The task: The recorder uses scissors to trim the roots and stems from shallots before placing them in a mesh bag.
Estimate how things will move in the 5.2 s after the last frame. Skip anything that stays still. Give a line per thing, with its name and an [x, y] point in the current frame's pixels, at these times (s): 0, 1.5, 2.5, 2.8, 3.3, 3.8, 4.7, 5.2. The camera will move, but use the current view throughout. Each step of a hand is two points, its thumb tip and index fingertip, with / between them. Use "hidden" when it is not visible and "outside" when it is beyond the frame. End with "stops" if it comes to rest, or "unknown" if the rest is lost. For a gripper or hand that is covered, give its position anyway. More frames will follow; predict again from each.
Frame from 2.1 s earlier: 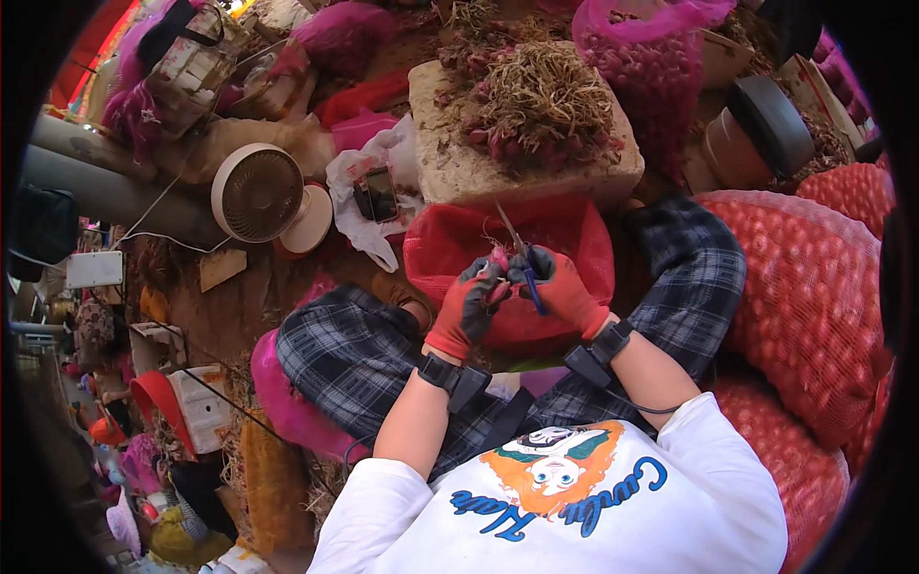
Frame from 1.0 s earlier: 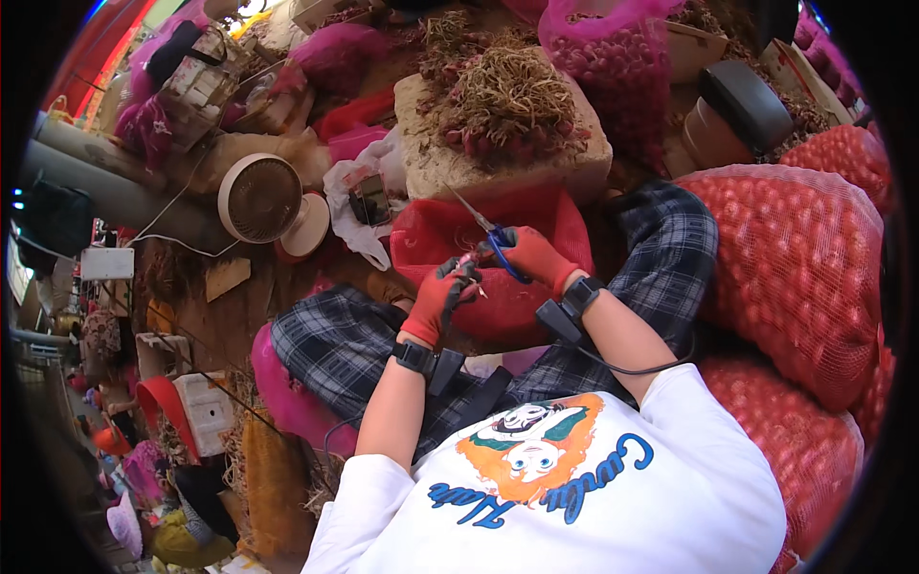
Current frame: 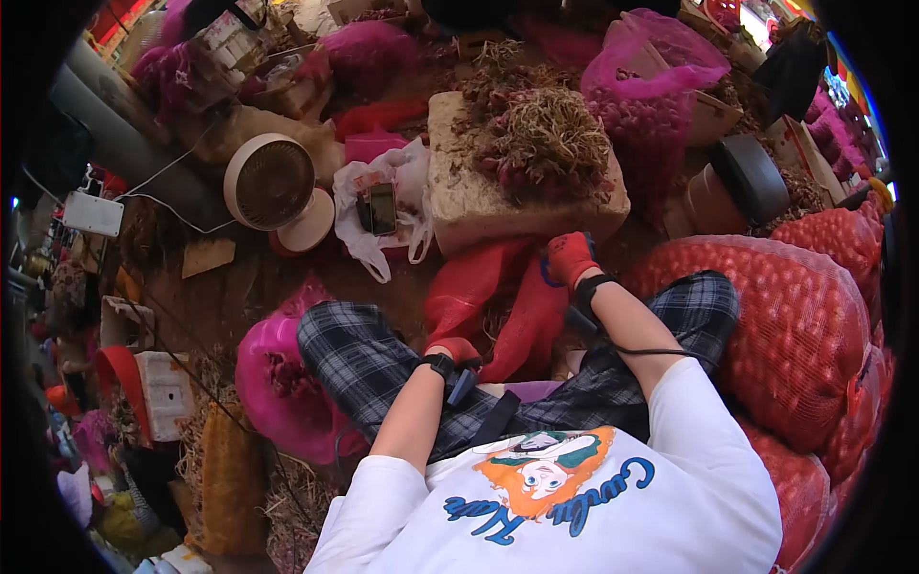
blue-handled scissors: [547, 267] [568, 270] [524, 304] [530, 299] [528, 301] [515, 309] [525, 312] [530, 313]
left hand: [479, 362]/[470, 361] [512, 386]/[506, 377] [460, 302]/[471, 293] [452, 291]/[467, 285] [472, 294]/[483, 294] [474, 297]/[483, 304] [483, 324]/[480, 304] [483, 315]/[475, 298]
right hand: [553, 262]/[559, 253] [569, 264]/[581, 252] [524, 336]/[546, 299] [528, 326]/[549, 298] [525, 319]/[543, 305] [511, 327]/[534, 309] [521, 335]/[545, 314] [522, 333]/[539, 324]

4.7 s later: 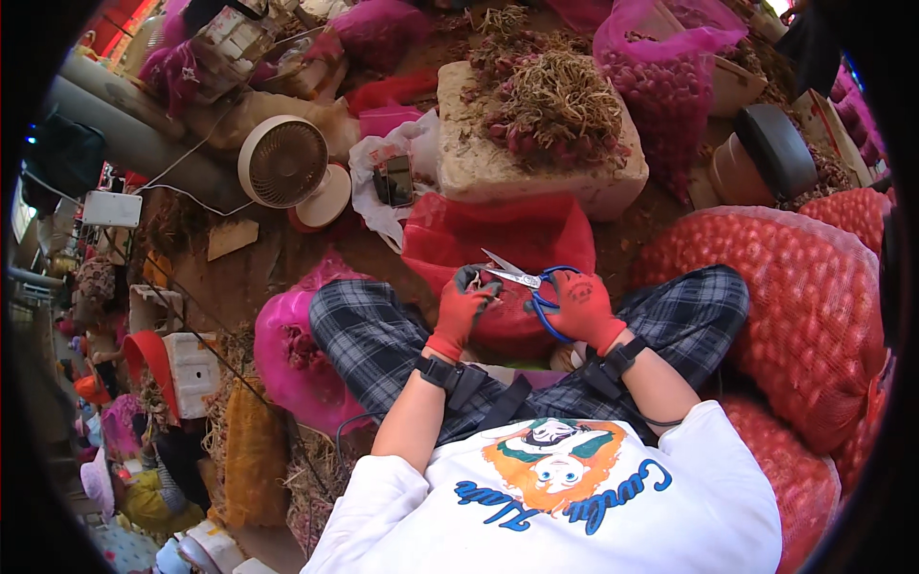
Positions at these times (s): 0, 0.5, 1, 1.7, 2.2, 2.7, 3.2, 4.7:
blue-handled scissors: [534, 283] [540, 284] [539, 276] [521, 262] [527, 248] [531, 245] [523, 253] [530, 259]
handful of shallots: [481, 287] [481, 280] [475, 273] [426, 288] [505, 270] [501, 279] [506, 287] [520, 283]
left hand: [492, 295]/[488, 274] [492, 286]/[483, 269] [479, 275]/[468, 265] [402, 271]/[423, 254] [512, 289]/[515, 268] [486, 274]/[505, 275] [498, 288]/[508, 282] [513, 287]/[517, 281]
right hand: [530, 306]/[555, 285] [531, 305]/[551, 296] [535, 300]/[553, 288] [517, 288]/[514, 282] [518, 272]/[515, 273] [519, 273]/[525, 262] [521, 270]/[513, 276] [527, 273]/[523, 277]

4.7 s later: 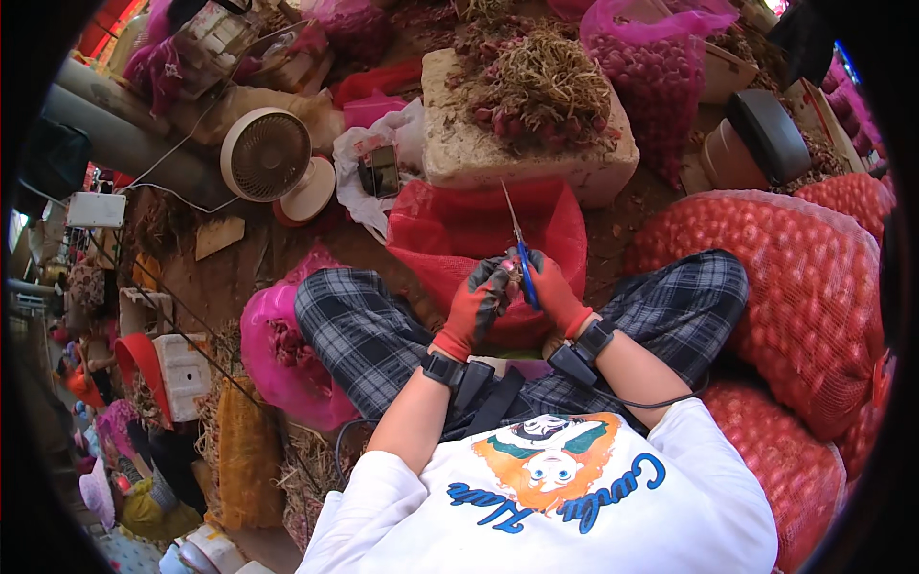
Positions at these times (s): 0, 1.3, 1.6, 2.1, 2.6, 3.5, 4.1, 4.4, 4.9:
blue-handled scissors: [520, 245] [511, 279] [510, 269] [518, 270] [512, 242] [524, 235] [521, 239] [516, 248] [532, 233]
handful of shallots: [510, 270] [471, 278] [477, 269] [466, 270] [489, 258] [494, 272] [487, 263] [504, 274] [482, 273]
left hand: [502, 274]/[506, 268] [460, 263]/[470, 258] [452, 257]/[468, 249] [451, 256]/[458, 249] [484, 260]/[491, 250] [506, 280]/[514, 289] [474, 259]/[497, 274] [496, 281]/[498, 274] [477, 266]/[497, 264]
right hand: [516, 260]/[512, 265] [506, 302]/[520, 284] [502, 293]/[513, 282] [519, 288]/[539, 271] [504, 271]/[509, 259] [517, 265]/[512, 264] [508, 266]/[513, 263] [510, 273]/[509, 274] [519, 256]/[530, 254]

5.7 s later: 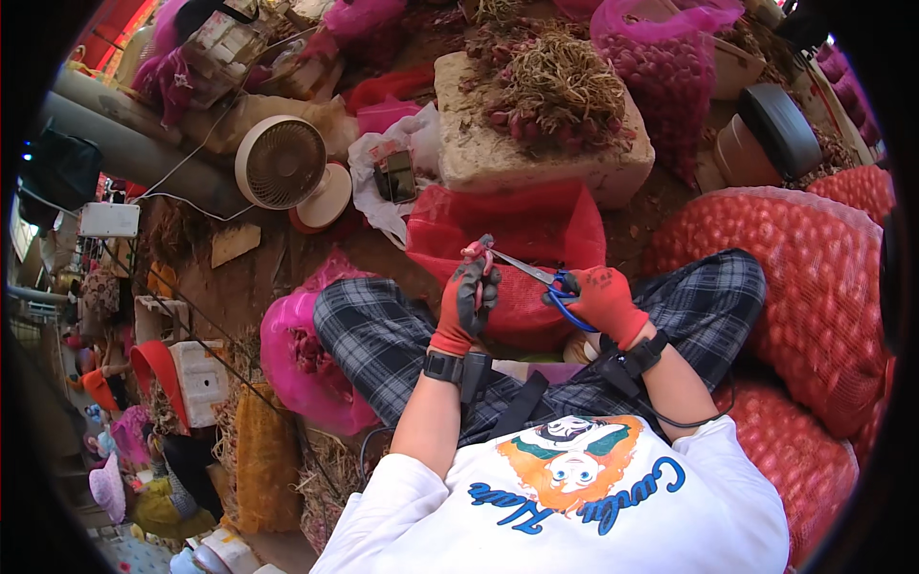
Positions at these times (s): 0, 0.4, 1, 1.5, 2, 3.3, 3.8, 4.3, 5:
blue-handled scissors: [549, 278] [548, 274] [538, 271] [551, 272] [555, 249] [562, 232] [552, 231] [536, 248] [538, 263]
handful of shallots: [480, 260] [477, 258] [473, 259] [479, 259] [295, 307] [526, 264] [531, 277] [527, 276] [480, 257]
left hand: [475, 259]/[489, 244] [481, 260]/[488, 242] [463, 264]/[495, 240] [481, 263]/[496, 253] [296, 318]/[311, 301] [522, 272]/[526, 258] [517, 273]/[527, 275] [522, 280]/[525, 273] [469, 258]/[478, 249]
right hand: [548, 299]/[570, 281] [547, 297]/[570, 272] [535, 296]/[556, 273] [549, 293]/[571, 274] [549, 274]/[560, 260] [542, 255]/[537, 262] [543, 262]/[538, 267] [534, 278]/[534, 271] [534, 295]/[551, 266]

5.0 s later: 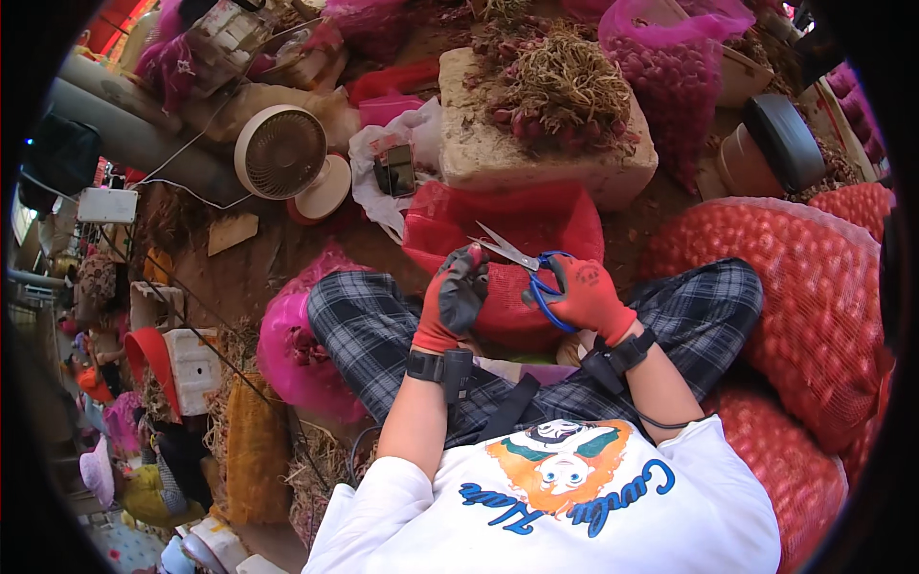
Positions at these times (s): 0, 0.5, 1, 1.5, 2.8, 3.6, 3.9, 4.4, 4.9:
blue-handled scissors: [533, 264] [538, 254] [547, 235] [550, 234] [539, 245] [524, 274] [523, 253] [543, 214] [607, 150]
handful of shallots: [475, 255] [489, 253] [523, 288] [520, 271] [435, 238] hidden hidden hidden hidden
pink mesh bag of trimmed shallots: [307, 344] [307, 344] [307, 344] [307, 344] [307, 344] [327, 343] [284, 342] [271, 332] [297, 325]
left hand: [464, 257]/[473, 247] [486, 264]/[482, 248] [512, 274]/[520, 263] [507, 266]/[511, 250] [422, 252]/[419, 231] [348, 400]/[356, 394] [292, 400]/[289, 390] [280, 362]/[280, 355] [318, 209]/[326, 199]
right hand: [528, 296]/[546, 267] [533, 283]/[539, 269] [533, 264]/[529, 264] [532, 263]/[529, 261] [535, 270]/[547, 264] [527, 292]/[536, 282] [525, 279]/[538, 268] [545, 238]/[555, 231] [607, 175]/[625, 164]

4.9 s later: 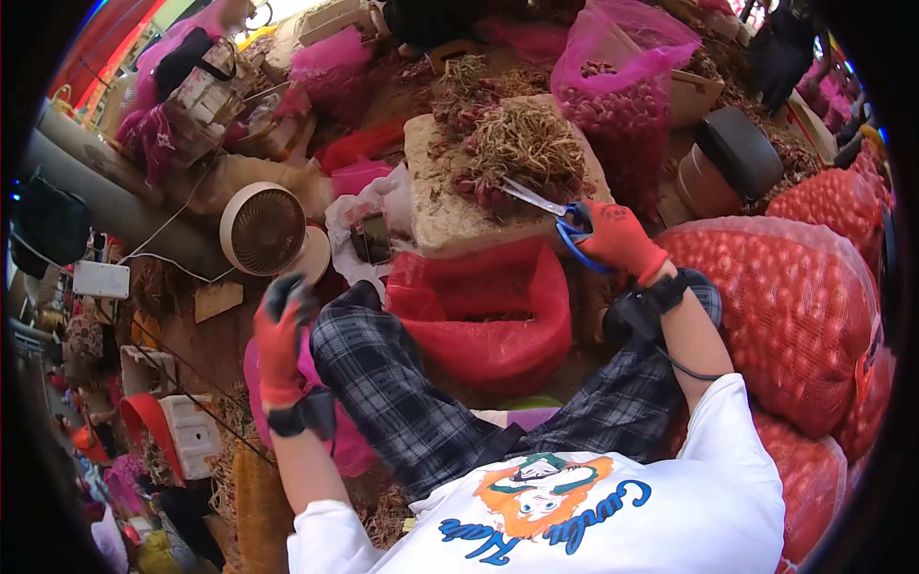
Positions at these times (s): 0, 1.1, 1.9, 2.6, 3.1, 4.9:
blue-handled scissors: [561, 211] [521, 212] [509, 210] [502, 209] [529, 225] [473, 249]
small cluster of shallots: hidden [452, 206] [457, 217] [459, 215] [458, 211] [462, 278]
left hand: [306, 296]/[311, 284] [448, 212]/[439, 195] [452, 227]/[448, 205] [456, 227]/[448, 204] [441, 207]/[447, 204] [471, 286]/[463, 265]
right hand: [563, 236]/[580, 220] [519, 214]/[525, 220] [510, 219]/[515, 231] [505, 217]/[508, 236] [529, 232]/[533, 246] [473, 268]/[473, 271]

